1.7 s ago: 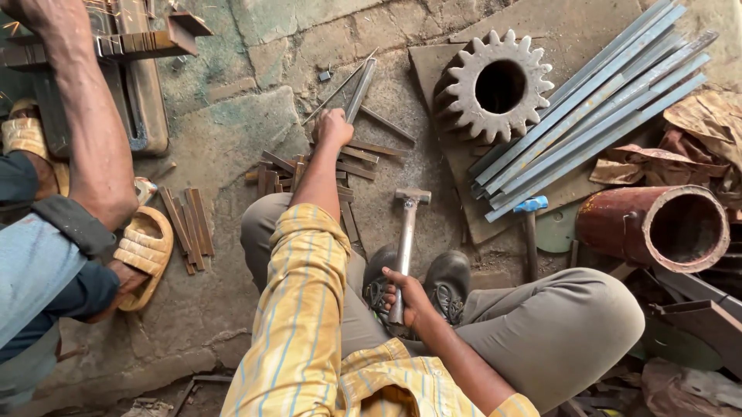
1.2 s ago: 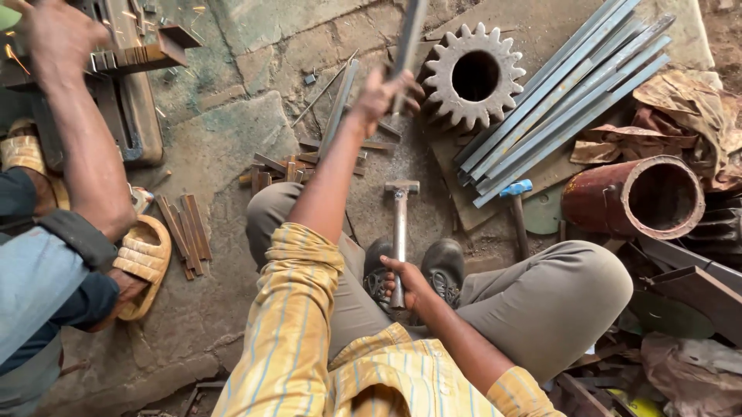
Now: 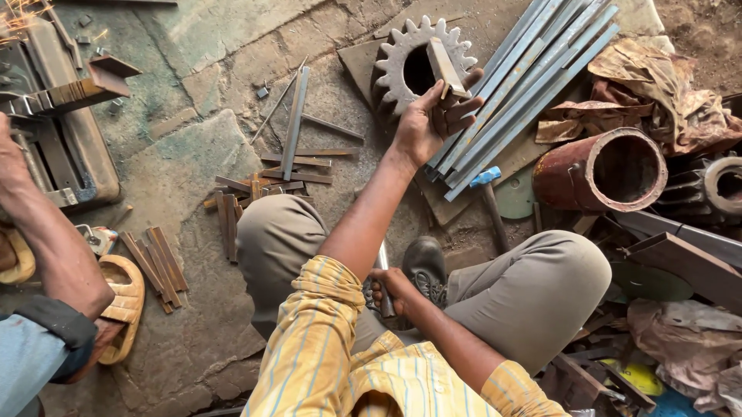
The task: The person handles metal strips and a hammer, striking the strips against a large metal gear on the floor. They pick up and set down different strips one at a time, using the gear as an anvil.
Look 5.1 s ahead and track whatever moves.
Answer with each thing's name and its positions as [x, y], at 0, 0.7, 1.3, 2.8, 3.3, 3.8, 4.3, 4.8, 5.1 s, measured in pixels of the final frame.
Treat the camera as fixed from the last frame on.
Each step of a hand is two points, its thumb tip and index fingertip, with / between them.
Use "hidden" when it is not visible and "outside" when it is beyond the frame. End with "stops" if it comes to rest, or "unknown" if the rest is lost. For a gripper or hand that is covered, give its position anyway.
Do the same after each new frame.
steel hammer with metal handle: [381, 257] [383, 257] [387, 235] [613, 73] [457, 105] [451, 133] [453, 149] [455, 151] [455, 143]
short grey angled metal strip: [446, 67] [448, 56] [433, 74] [426, 80] [425, 91] [405, 78] [433, 69] [433, 73] [436, 82]
left hand: [435, 79]/[459, 70] [446, 63]/[453, 80] [417, 119]/[406, 117] [407, 119]/[391, 123] [408, 125]/[402, 124] [397, 114]/[396, 128] [420, 76]/[457, 74] [420, 83]/[458, 72] [436, 97]/[457, 96]
right hand: [371, 271]/[370, 276] [373, 272]/[373, 275] [373, 262]/[383, 272] [575, 144]/[529, 138] [467, 143]/[472, 162] [442, 176]/[445, 196] [443, 176]/[447, 189] [444, 178]/[447, 194] [459, 170]/[449, 195]

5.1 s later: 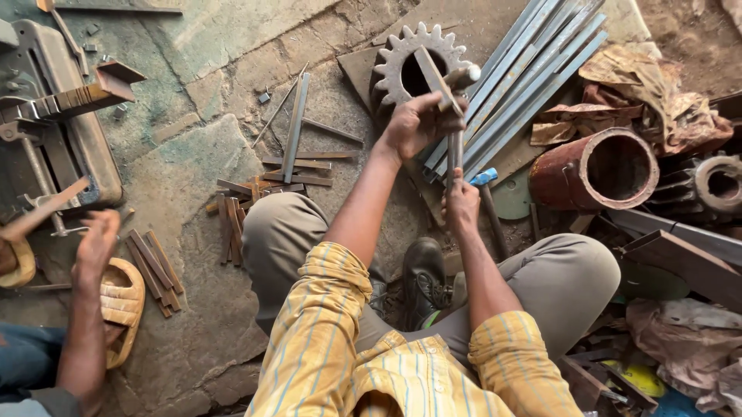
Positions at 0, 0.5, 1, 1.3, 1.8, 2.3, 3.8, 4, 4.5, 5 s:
steel hammer with metal handle: [456, 141] [643, 103] [660, 157] [685, 127] [510, 140] [395, 211] [389, 221] [388, 224] [391, 220] [391, 218]
short grey angled metal strip: [437, 81] [415, 112] [431, 99] [440, 91] [450, 91] [492, 71] [494, 105] stops
short grey angled metal strip: [296, 127] [296, 127] [296, 127] [296, 127] [296, 127] [296, 127] [404, 95] [421, 110] [411, 84] [434, 55]
left hand: [439, 95]/[459, 94] [418, 154]/[402, 129] [413, 141]/[401, 127] [405, 109]/[405, 111] [413, 108]/[410, 103] [460, 91]/[454, 77] [392, 132]/[379, 108] [402, 146]/[393, 127] [406, 123]/[412, 129] [426, 76]/[460, 73]
right hand: [460, 167]/[449, 193] [623, 156]/[568, 136] outside/[626, 147] [709, 153]/[627, 115] [493, 176]/[467, 196] [396, 227]/[390, 248] [378, 240]/[377, 250] stops

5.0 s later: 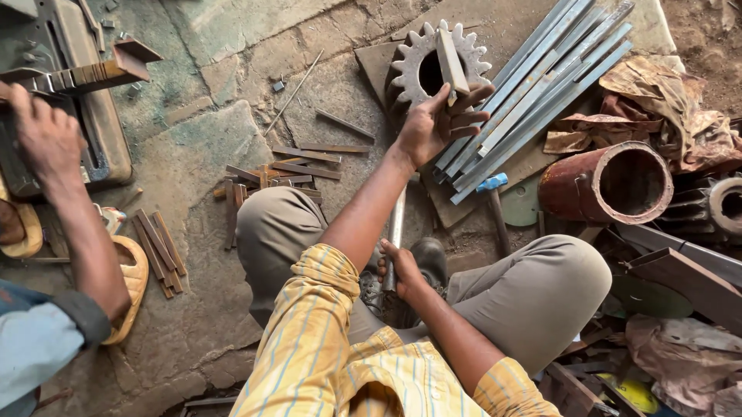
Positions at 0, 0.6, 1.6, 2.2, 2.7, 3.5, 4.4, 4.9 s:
steel hammer with metal handle: [397, 222] [396, 223] [403, 220] [397, 222] [402, 221] [413, 222] [596, 48] [703, 55]
short grey angled metal strip: [452, 65] [450, 51] [496, 30] [432, 96] [450, 69] [443, 66] [443, 61] [429, 71]
left hand: [442, 84]/[478, 83] [438, 68]/[478, 64] [460, 117]/[458, 88] [419, 130]/[409, 131] [438, 88]/[461, 83] [439, 89]/[439, 79] [408, 89]/[402, 87] [388, 94]/[383, 92]
right hand: [384, 240]/[382, 250] [381, 245]/[385, 250] [383, 247]/[390, 252] [379, 250]/[386, 254] [381, 249]/[389, 252] [396, 246]/[402, 254] [512, 127]/[514, 135] [671, 65]/[640, 66]

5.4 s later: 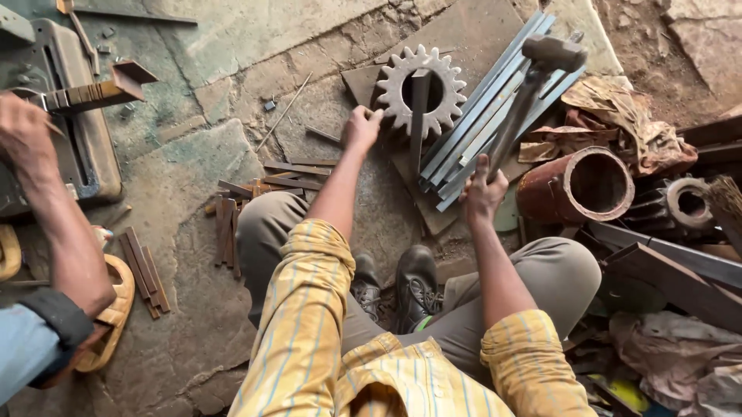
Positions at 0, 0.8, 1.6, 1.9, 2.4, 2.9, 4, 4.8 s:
steel hammer with metal handle: [518, 107] [453, 147] [452, 148] [453, 152] [454, 150] [473, 136] [456, 151] [454, 159]
short grey angled metal strip: [417, 122] [421, 134] [429, 108] [437, 83] [438, 72] [414, 90] [423, 101] [446, 72]
left hand: [382, 111]/[375, 121] [429, 158]/[418, 153] [423, 113]/[433, 119] [428, 101]/[457, 94] [429, 87]/[456, 80] [408, 135]/[395, 120] [408, 134]/[404, 143] [450, 92]/[476, 96]
right hand: [481, 158]/[475, 175] [448, 185]/[443, 205] [447, 183]/[439, 204] [448, 182]/[440, 202] [448, 183]/[440, 203] [481, 173]/[458, 189] [453, 184]/[446, 210] [449, 187]/[444, 215]

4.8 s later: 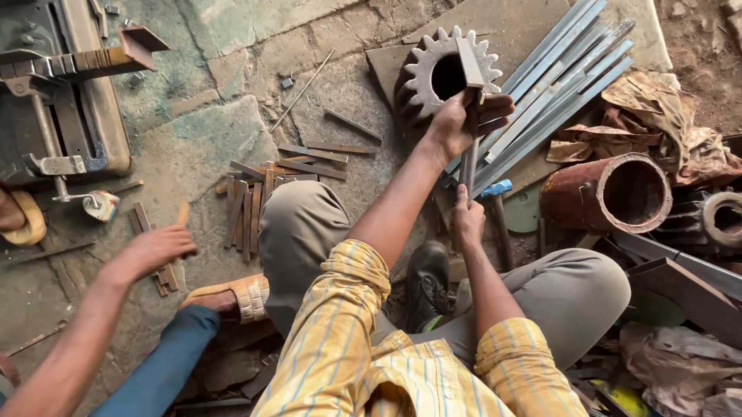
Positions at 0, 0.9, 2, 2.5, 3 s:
steel hammer with metal handle: [468, 156] [563, 110] [412, 241] [413, 243] [423, 247]
short grey angled metal strip: [470, 66] [448, 90] [479, 158] stops
left hand: [470, 86]/[497, 92] [429, 128]/[431, 147] [490, 126]/[474, 95] [363, 123]/[348, 113] [372, 142]/[358, 127]
right hand: [462, 186]/[454, 214] [513, 162]/[498, 167] [405, 246]/[400, 256] [418, 277]/[427, 239] [431, 269]/[433, 253]

